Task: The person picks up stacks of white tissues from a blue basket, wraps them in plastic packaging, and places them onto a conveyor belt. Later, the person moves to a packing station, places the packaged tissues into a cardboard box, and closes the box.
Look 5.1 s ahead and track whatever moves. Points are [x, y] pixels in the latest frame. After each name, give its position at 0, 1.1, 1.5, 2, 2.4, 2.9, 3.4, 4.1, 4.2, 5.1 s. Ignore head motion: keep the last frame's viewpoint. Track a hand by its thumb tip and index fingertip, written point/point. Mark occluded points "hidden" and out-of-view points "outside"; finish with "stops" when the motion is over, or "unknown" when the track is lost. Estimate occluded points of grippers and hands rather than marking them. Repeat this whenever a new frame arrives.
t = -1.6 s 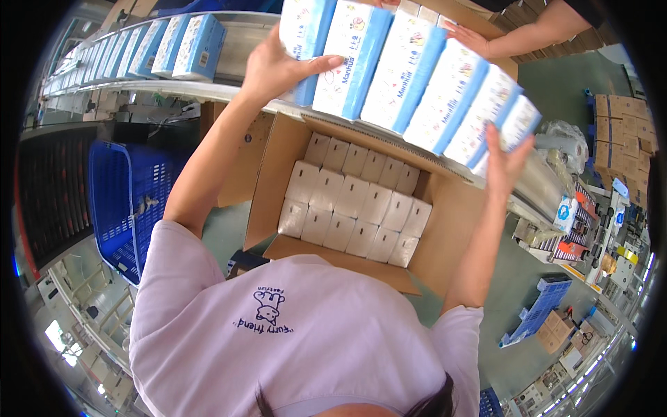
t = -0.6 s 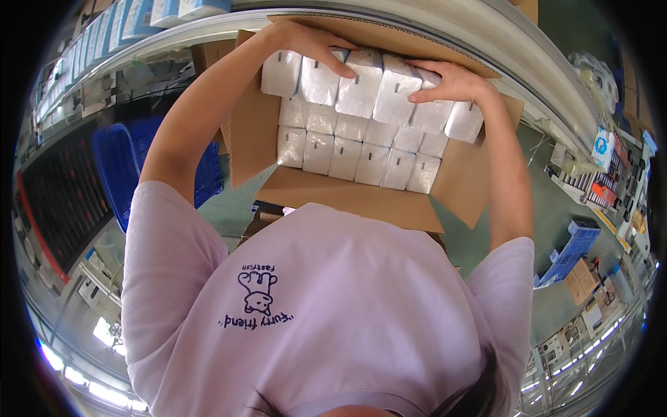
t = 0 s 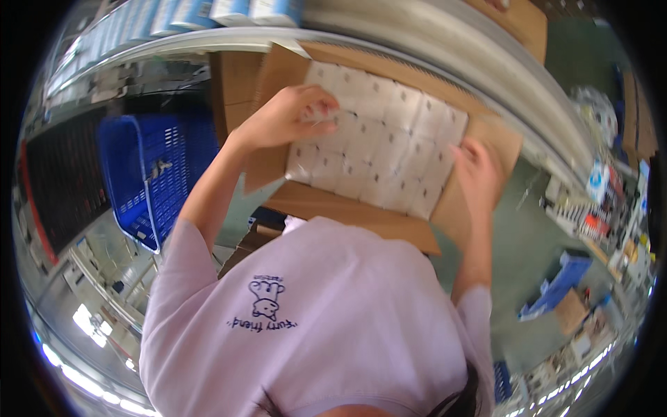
brown cardboard box: [373, 146] [382, 144] [380, 166] [416, 201] [473, 266] [525, 265] [573, 230] [605, 205] [605, 207] hidden
left hand: [327, 121]/[320, 106] [344, 156]/[361, 141] [308, 108]/[302, 92] [413, 159]/[410, 163] [525, 256]/[509, 246] [570, 254]/[560, 239] [594, 203]/[580, 196] [607, 203]/[608, 188] [607, 204]/[609, 189] [498, 294]/[495, 293]
right hand: [464, 152]/[478, 147] [446, 148]/[460, 156] [460, 176]/[458, 184] [487, 235]/[470, 222] [479, 310]/[472, 297] [510, 312]/[507, 303] [592, 251]/[584, 249] [612, 202]/[617, 200] [613, 203]/[618, 202] [581, 203]/[583, 197]

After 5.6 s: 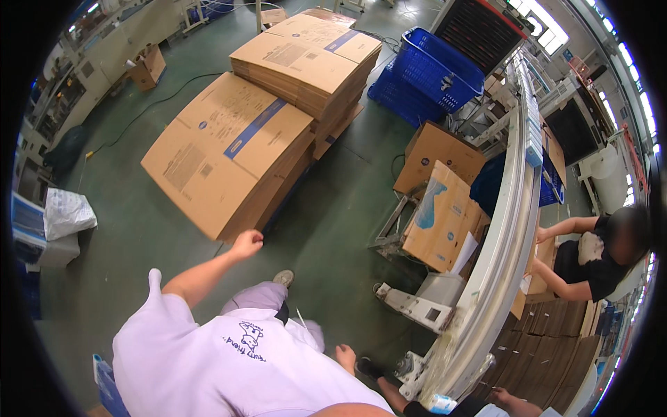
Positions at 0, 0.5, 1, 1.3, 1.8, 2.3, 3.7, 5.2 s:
brown cardboard box with blue stripe: [307, 52] [314, 50] [370, 9] [468, 59] [523, 134] [530, 145] [491, 142] [477, 169]
left hand: [262, 243]/[261, 238] [326, 110]/[318, 88] [381, 9]/[389, 7] [459, 2]/[462, 4] [500, 142]/[510, 156] [518, 158]/[514, 172] [491, 130]/[503, 134] [460, 150]/[461, 157]
right hand: [337, 346]/[342, 344] [385, 295]/[384, 300] [431, 127]/[438, 122] [475, 119]/[495, 114] [502, 207]/[507, 218] [520, 227]/[528, 255] [484, 158]/[478, 169] [464, 237]/[460, 248]

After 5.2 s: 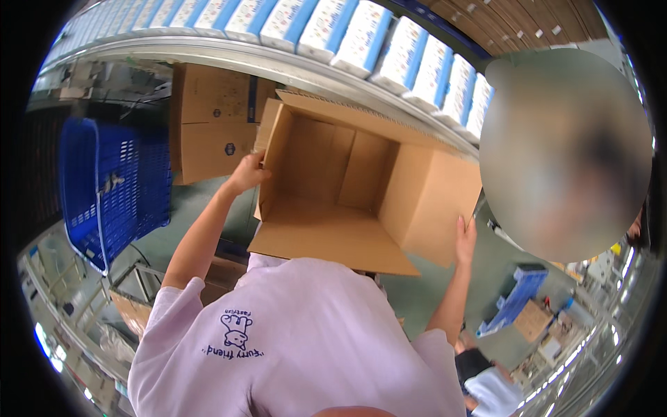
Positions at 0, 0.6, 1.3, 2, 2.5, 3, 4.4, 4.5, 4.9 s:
brown cardboard box with blue stripe: [349, 182] [333, 169] stops
row of blue-white tissue packs: [404, 59] [407, 70] [358, 194] [331, 194] [327, 187] stops
row of blue-white tissue packs: [214, 15] [214, 15] [214, 15] [214, 15] [370, 47] [393, 116] [335, 156] stops
row of blue-white tissue packs: hidden hidden hidden hidden outside outside [315, 20] [341, 24] [394, 53]
left hand: [272, 169]/[275, 152] [381, 41]/[325, 19] [320, 171]/[280, 133] [302, 202]/[309, 174] [344, 14]/outside [363, 100]/[310, 39] outside [301, 5]/[259, 2] [336, 56]/[298, 17]
right hand: [456, 214]/[460, 207] [469, 95]/[478, 105] [411, 206]/[440, 194] [358, 213]/[368, 193] [439, 72]/[448, 76] [490, 166]/[529, 165] [415, 66]/[419, 59] [421, 60]/[432, 62] [475, 121]/[515, 120]

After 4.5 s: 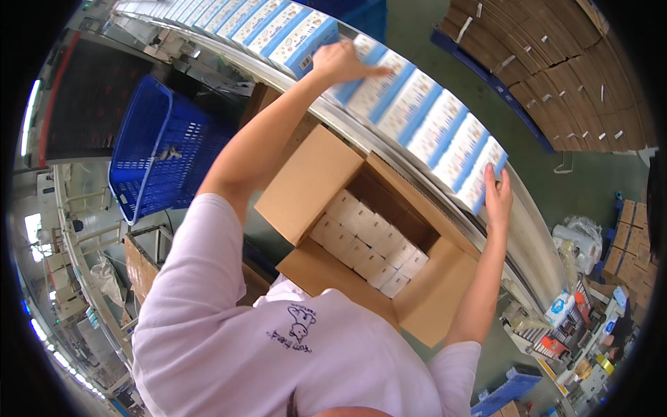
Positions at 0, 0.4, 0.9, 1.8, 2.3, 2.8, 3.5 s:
row of blue-white tissue packs: [419, 113] [456, 177] [395, 222] [395, 209] [390, 212] stops
row of blue-white tissue packs: [263, 24] [263, 24] [263, 24] [263, 24] [356, 70] [448, 164] [353, 275]
left hand: [387, 77]/[348, 57] [401, 166]/[379, 103] [361, 220]/[358, 181] [381, 211]/[369, 196] [334, 45]/[297, 32] [394, 158]/[363, 78] [359, 252]/[342, 238]
right hand: [484, 167]/[494, 167] [509, 247]/[548, 251] [410, 250]/[447, 247] [405, 228]/[422, 231] [466, 163]/[472, 152] [498, 244]/[539, 246] [386, 274]/[398, 268]

